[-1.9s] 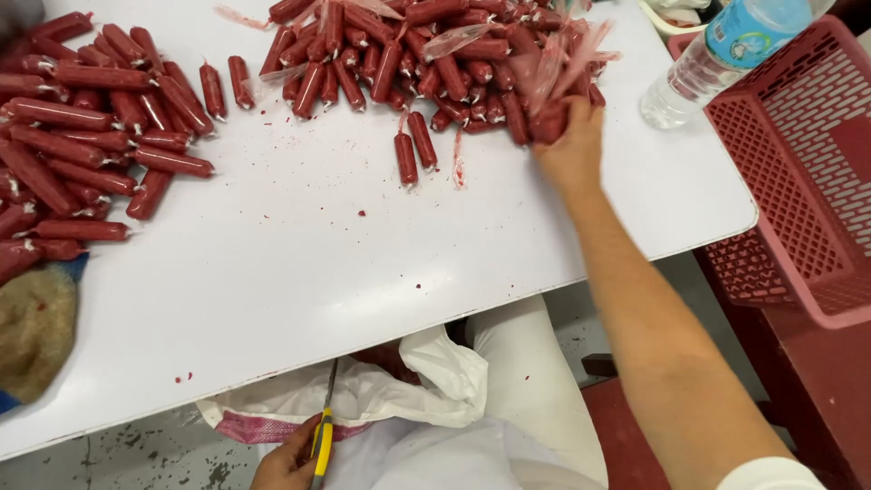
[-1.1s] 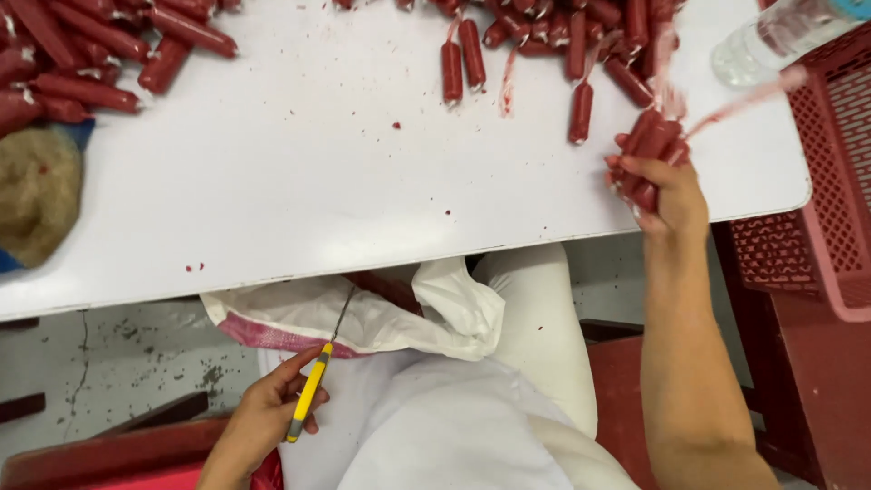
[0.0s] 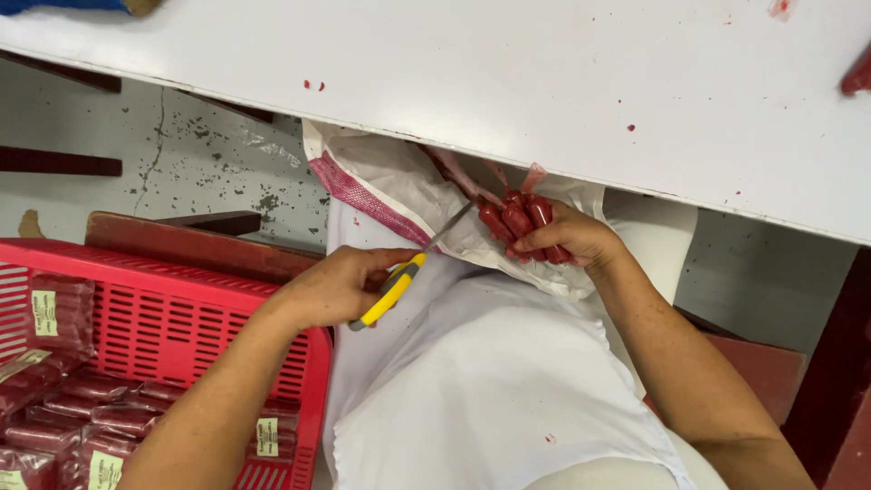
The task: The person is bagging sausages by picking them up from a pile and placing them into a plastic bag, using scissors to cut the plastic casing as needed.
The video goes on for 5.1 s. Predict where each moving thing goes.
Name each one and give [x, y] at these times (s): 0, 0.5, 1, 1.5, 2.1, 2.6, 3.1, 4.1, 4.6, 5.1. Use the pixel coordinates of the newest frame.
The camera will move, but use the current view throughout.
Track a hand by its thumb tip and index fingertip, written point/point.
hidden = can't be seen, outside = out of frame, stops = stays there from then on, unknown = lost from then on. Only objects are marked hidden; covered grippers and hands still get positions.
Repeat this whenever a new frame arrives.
yellow-handled scissors: [407, 272] [430, 277] [418, 272] [440, 269] [414, 231] [410, 223] stops
bunch of red sausages: [524, 225] [523, 233] [515, 241] [515, 232] outside outside hidden hidden hidden hidden
left hand: [391, 305]/[412, 256] [415, 317]/[444, 260] [405, 302]/[430, 256] [418, 298]/[451, 250] [394, 258]/[422, 214] [399, 252]/[412, 205] [396, 255]/[411, 206] [400, 245]/[402, 209] stops
right hand: [516, 253]/[506, 215] [523, 257]/[494, 228] [519, 275]/[503, 241] [512, 267]/[507, 230] outside outside outside outside outside outside

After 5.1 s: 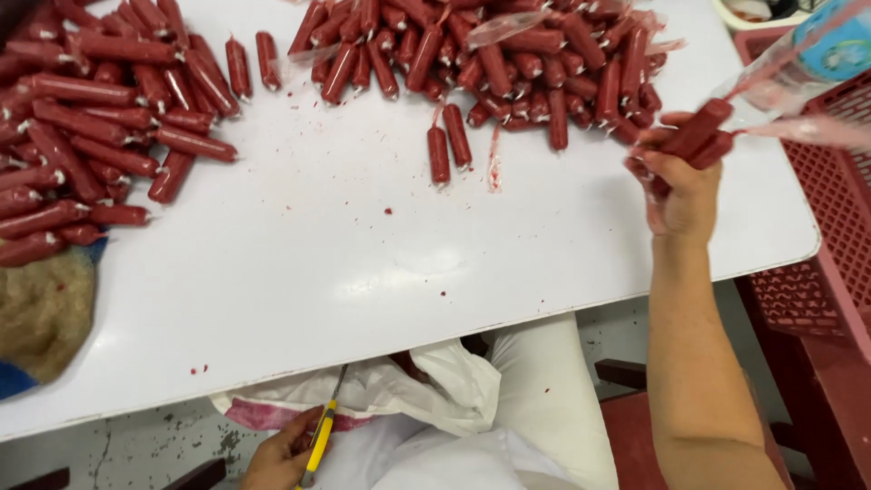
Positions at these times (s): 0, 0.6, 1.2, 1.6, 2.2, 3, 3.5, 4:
yellow-handled scissors: [325, 426] [321, 430] outside outside outside outside [332, 482] outside
bunch of red sausages: [689, 144] [416, 136] [423, 437] [420, 398] [411, 396] [412, 408] [409, 410] [417, 373]
left hand: [326, 445]/[321, 409] [318, 449]/[322, 412] outside outside outside outside/[336, 468] outside/[337, 460] outside
right hand: [645, 158]/[664, 120] [421, 166]/[422, 125] [437, 465]/[412, 421] [441, 425]/[410, 397] [425, 417]/[398, 393] [431, 443]/[409, 414] [429, 437]/[411, 410] [414, 401]/[420, 378]

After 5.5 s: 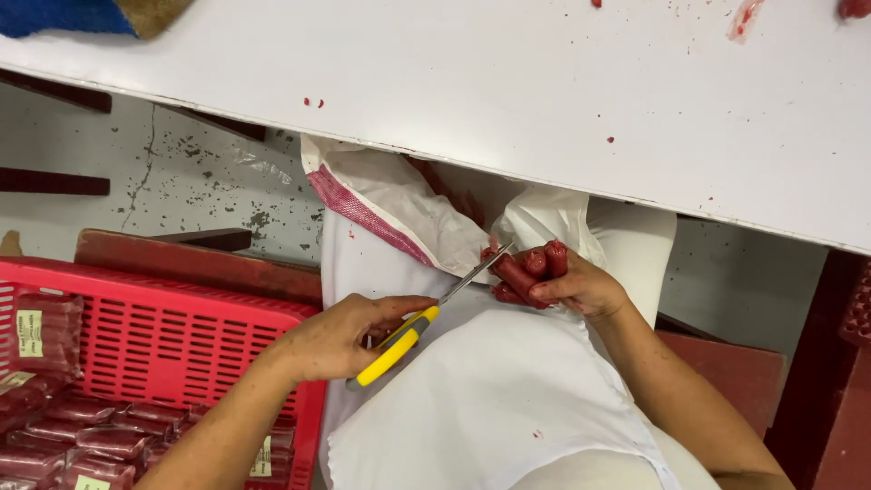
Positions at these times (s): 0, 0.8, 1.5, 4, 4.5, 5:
yellow-handled scissors: [418, 323] [420, 306] [419, 292] [381, 221] [389, 223] [395, 225]
bunch of red sausages: [527, 274] [524, 265] [529, 251] hidden hidden hidden
small bunch of red sausages: hidden hidden hidden outside [802, 148] [802, 148]
left hand: [401, 355]/[437, 297] [403, 338]/[435, 284] [396, 323]/[424, 275] [376, 247]/[384, 209] [391, 242]/[391, 212] [395, 242]/[395, 214]
right hand: [529, 297]/[507, 269] [532, 291]/[508, 264] [534, 280]/[516, 253] outside outside outside

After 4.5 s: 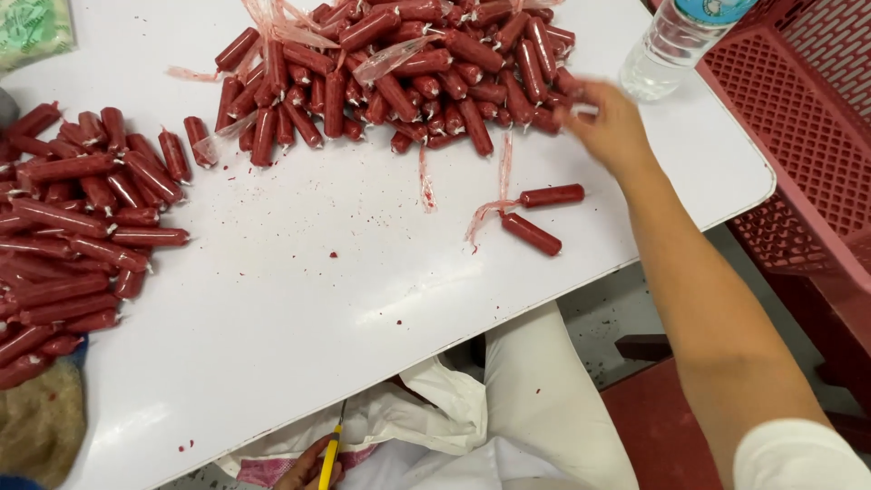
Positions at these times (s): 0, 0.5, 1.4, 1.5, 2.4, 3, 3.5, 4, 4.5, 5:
yellow-handled scissors: [332, 449] [330, 452] [335, 455] [334, 454] outside outside outside outside outside outside
bunch of red sausages: [539, 57] [528, 55] [530, 98] [531, 99] [376, 413] [380, 425] [385, 420] [387, 426] stops
left hand: [339, 467]/[332, 437] [336, 469]/[329, 441] [342, 467]/[335, 436] [342, 468]/[334, 436] outside outside outside outside outside outside
right hand: [555, 120]/[560, 82] [520, 79]/[535, 39] [521, 138]/[538, 51] [532, 142]/[540, 56] [401, 439]/[387, 398] [404, 445]/[389, 403] [411, 439]/[396, 398] [417, 443]/[399, 405] [425, 443]/[399, 414] [428, 437]/[398, 406]

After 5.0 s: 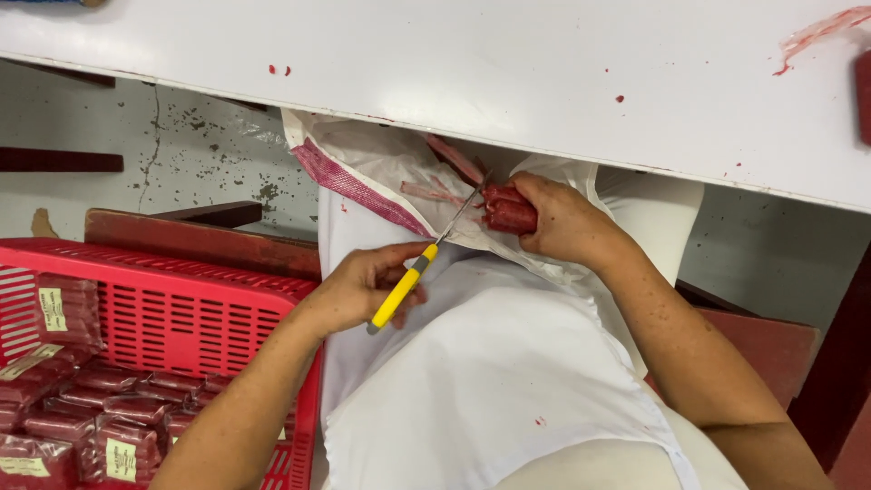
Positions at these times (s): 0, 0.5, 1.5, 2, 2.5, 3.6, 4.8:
yellow-handled scissors: [419, 268] [421, 274] [392, 260] [394, 225] [393, 221] [385, 213] [398, 284]
small bunch of red sausages: [864, 98] [864, 98] [864, 98] [864, 98] [864, 98] outside [502, 218]
bunch of red sausages: [509, 210] [514, 198] [488, 199] outside hidden hidden hidden
left hand: [413, 304]/[428, 252] [413, 314]/[433, 257] [373, 293]/[407, 241] [372, 261]/[398, 209] [382, 253]/[396, 199] [382, 243]/[382, 203] [374, 328]/[403, 266]
right hand: [527, 241]/[509, 192] [508, 244]/[502, 188] [501, 245]/[495, 208] outside outside outside [491, 245]/[491, 218]

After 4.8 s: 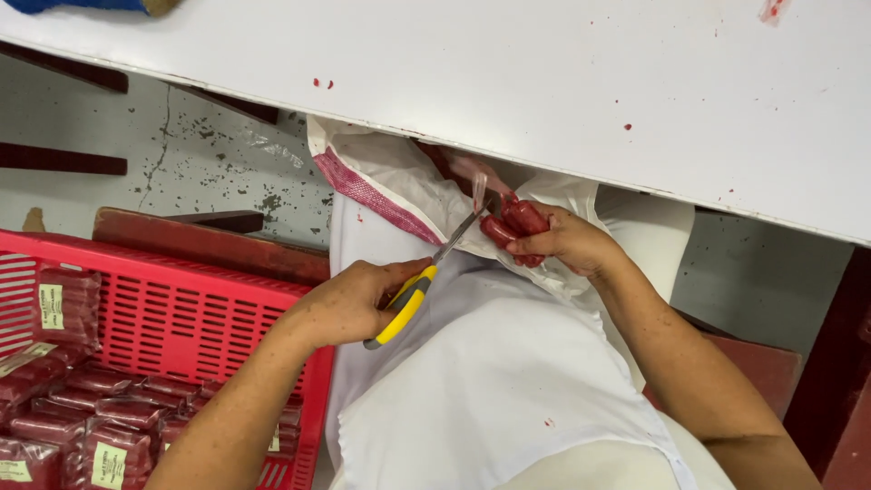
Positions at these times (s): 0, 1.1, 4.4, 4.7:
yellow-handled scissors: [421, 283] [409, 293] hidden [410, 215]
right hand: [507, 252]/[507, 228] [535, 248]/[524, 218] outside outside

